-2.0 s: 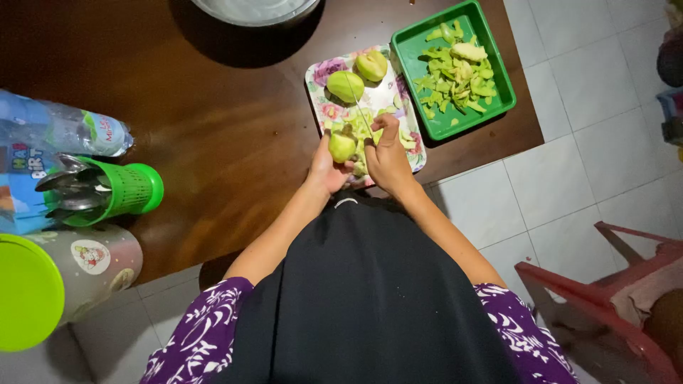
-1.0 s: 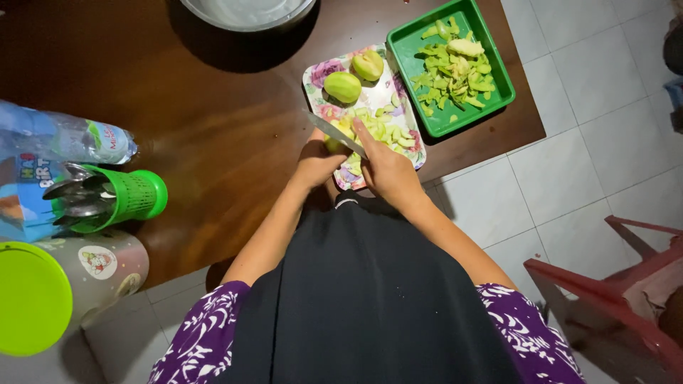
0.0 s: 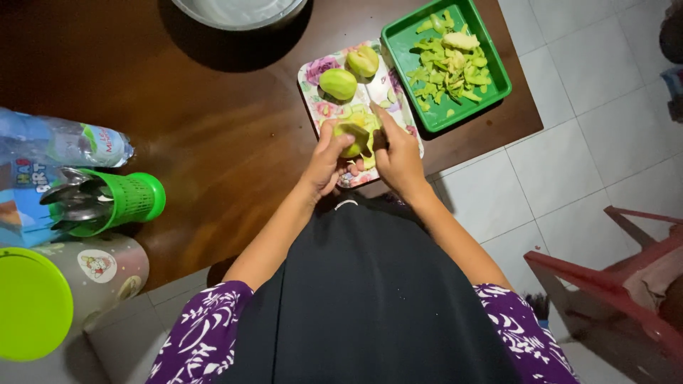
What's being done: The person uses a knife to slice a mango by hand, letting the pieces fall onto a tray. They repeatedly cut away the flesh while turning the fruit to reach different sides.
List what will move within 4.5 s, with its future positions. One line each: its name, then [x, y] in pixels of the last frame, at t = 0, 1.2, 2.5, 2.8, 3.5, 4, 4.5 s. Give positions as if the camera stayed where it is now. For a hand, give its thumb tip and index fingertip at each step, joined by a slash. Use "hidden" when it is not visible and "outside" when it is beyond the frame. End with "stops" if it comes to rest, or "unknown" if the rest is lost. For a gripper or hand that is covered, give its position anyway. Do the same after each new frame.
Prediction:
kitchen knife: [377, 119] [339, 107] [410, 115] [417, 126] [429, 95] [405, 124] [396, 126]
partly sliced peeled mango: [350, 139] [328, 108] [387, 115] [396, 124] [390, 125] [379, 114] [385, 128]
left hand: [349, 139]/[349, 129] [341, 120]/[335, 91] [401, 125]/[380, 100] [415, 135]/[392, 107] [384, 127]/[375, 113] [395, 128]/[373, 99] [396, 143]/[375, 113]
right hand: [378, 136]/[374, 103] [351, 129]/[353, 80] [432, 136]/[419, 86] [443, 139]/[430, 91] [430, 125]/[421, 83] [427, 140]/[417, 89] [417, 136]/[406, 94]

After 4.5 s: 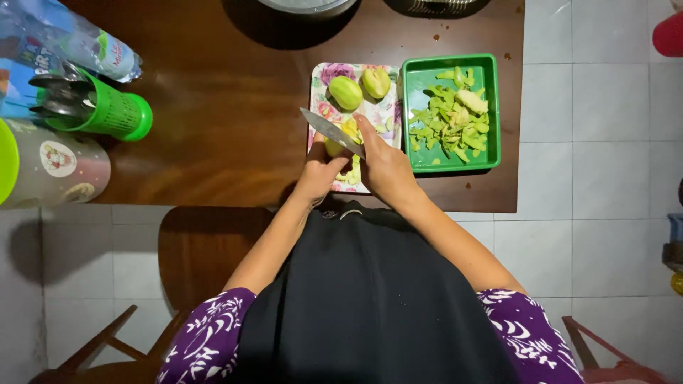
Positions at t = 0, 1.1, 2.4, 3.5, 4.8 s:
kitchen knife: [345, 141] [344, 136] [344, 107] [338, 139] [366, 111]
partly sliced peeled mango: [340, 141] [334, 133] [338, 123] [329, 130] [334, 119]
left hand: [346, 159]/[336, 125] [335, 147]/[330, 117] [347, 123]/[338, 123] [334, 141]/[321, 117] [323, 118]/[331, 104]
right hand: [364, 158]/[360, 114] [360, 154]/[356, 105] [351, 137]/[351, 99] [361, 159]/[354, 107] [366, 142]/[372, 104]

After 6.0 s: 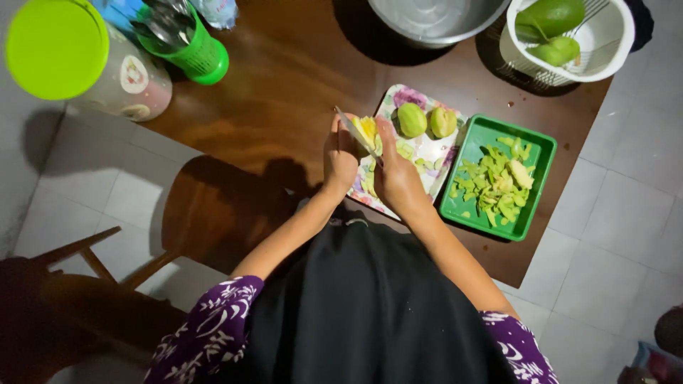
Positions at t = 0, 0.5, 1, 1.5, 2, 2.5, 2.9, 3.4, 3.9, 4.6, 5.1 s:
kitchen knife: [365, 144] [363, 152] [394, 134] [396, 134] [367, 162] [347, 161] [347, 168] [370, 148] [369, 141] [429, 157] [404, 147]
partly sliced peeled mango: [362, 133] [363, 148] [362, 155] [362, 150] [351, 144] [344, 159] [351, 172] [354, 172] [336, 157] [353, 155] [366, 150]
left hand: [341, 121]/[357, 123] [342, 142]/[352, 136] [342, 142]/[363, 147] [347, 142]/[353, 139] [361, 161]/[351, 124] [351, 170]/[350, 145] [344, 175]/[357, 176] [340, 162]/[360, 170] [319, 149]/[351, 155] [334, 141]/[359, 143] [370, 157]/[368, 134]
right hand: [382, 165]/[385, 120] [381, 168]/[378, 131] [397, 156]/[390, 137] [396, 157]/[395, 126] [386, 177]/[380, 129] [372, 177]/[359, 130] [371, 173]/[360, 144] [375, 171]/[359, 144] [372, 169]/[371, 134] [418, 162]/[416, 148] [405, 177]/[408, 141]

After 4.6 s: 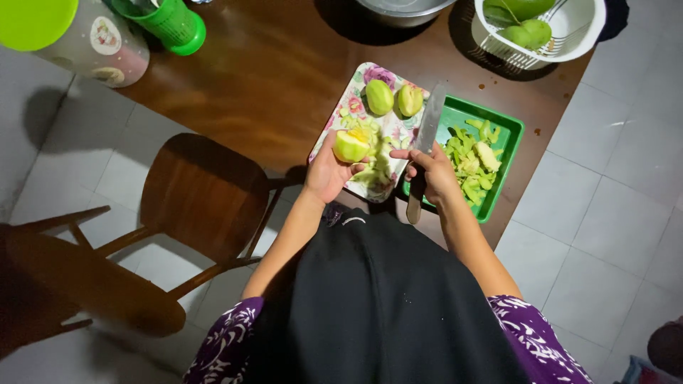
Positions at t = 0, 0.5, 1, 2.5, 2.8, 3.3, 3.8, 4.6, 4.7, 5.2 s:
kitchen knife: [425, 147] [402, 136] [374, 157] [396, 135] [383, 138] [354, 162] [353, 154] [390, 130] [390, 131] [389, 136]
partly sliced peeled mango: [351, 145] [365, 139] [361, 143] [351, 152] [347, 152] [345, 149] [353, 149] [333, 147] [334, 148] [349, 154]
left hand: [331, 131]/[356, 134] [369, 146]/[366, 124] [373, 157]/[363, 127] [344, 148]/[347, 139] [335, 142]/[349, 142] [327, 136]/[338, 140] [333, 146]/[337, 135] [311, 136]/[332, 134] [316, 135]/[330, 136] [338, 141]/[354, 140]
right hand: [415, 152]/[412, 138] [404, 166]/[407, 129] [387, 178]/[393, 130] [386, 157]/[380, 132] [386, 157]/[379, 128] [374, 179]/[365, 135] [376, 167]/[370, 130] [390, 154]/[387, 119] [391, 153]/[386, 123] [394, 165]/[389, 122]

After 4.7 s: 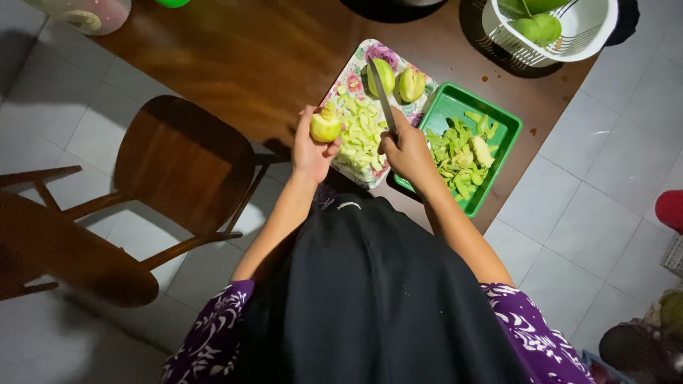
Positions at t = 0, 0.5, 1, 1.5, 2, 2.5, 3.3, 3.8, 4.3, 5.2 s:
kitchen knife: [386, 112] [385, 117] [350, 136] [358, 139] [366, 146] [385, 119] [380, 108] [347, 141] [353, 140] [373, 122]
partly sliced peeled mango: [326, 125] [341, 132] [345, 130] [356, 144] [353, 154] [347, 141] [343, 131] [341, 132] [348, 141] [344, 139]
left hand: [308, 108]/[323, 111] [331, 117]/[347, 118] [351, 138]/[347, 114] [368, 158]/[357, 127] [361, 157]/[364, 144] [343, 135]/[346, 127] [340, 135]/[341, 118] [344, 148]/[334, 117] [360, 158]/[346, 142] [342, 139]/[343, 132]
right hand: [385, 136]/[383, 103] [387, 148]/[387, 102] [369, 160]/[371, 107] [378, 159]/[377, 117] [372, 167]/[358, 135] [376, 145]/[365, 122] [376, 130]/[386, 99] [369, 160]/[365, 107] [369, 155]/[367, 118] [371, 145]/[364, 106]

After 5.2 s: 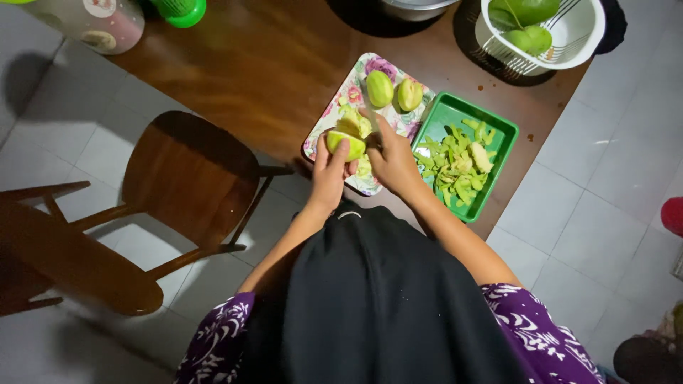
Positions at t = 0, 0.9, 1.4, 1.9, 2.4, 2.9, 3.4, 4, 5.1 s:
kitchen knife: [374, 126] [388, 118] [352, 134] [353, 120] [340, 109] [347, 118] [386, 102] [380, 111] [341, 135]
partly sliced peeled mango: [346, 143] [349, 146] [339, 117] [344, 103] [344, 105] [351, 122] [346, 126] [341, 111] [338, 130]
left hand: [344, 143]/[345, 136] [334, 135]/[345, 137] [317, 106]/[332, 101] [323, 100]/[336, 92] [326, 96]/[339, 98] [337, 107]/[348, 116] [333, 100]/[352, 113] [350, 121]/[345, 94] [347, 146]/[341, 127]
right hand: [372, 148]/[364, 111] [389, 137]/[389, 98] [374, 151]/[358, 98] [368, 135]/[360, 87] [362, 129]/[353, 79] [368, 134]/[356, 100] [374, 127]/[381, 97] [374, 128]/[380, 89] [361, 146]/[346, 94]

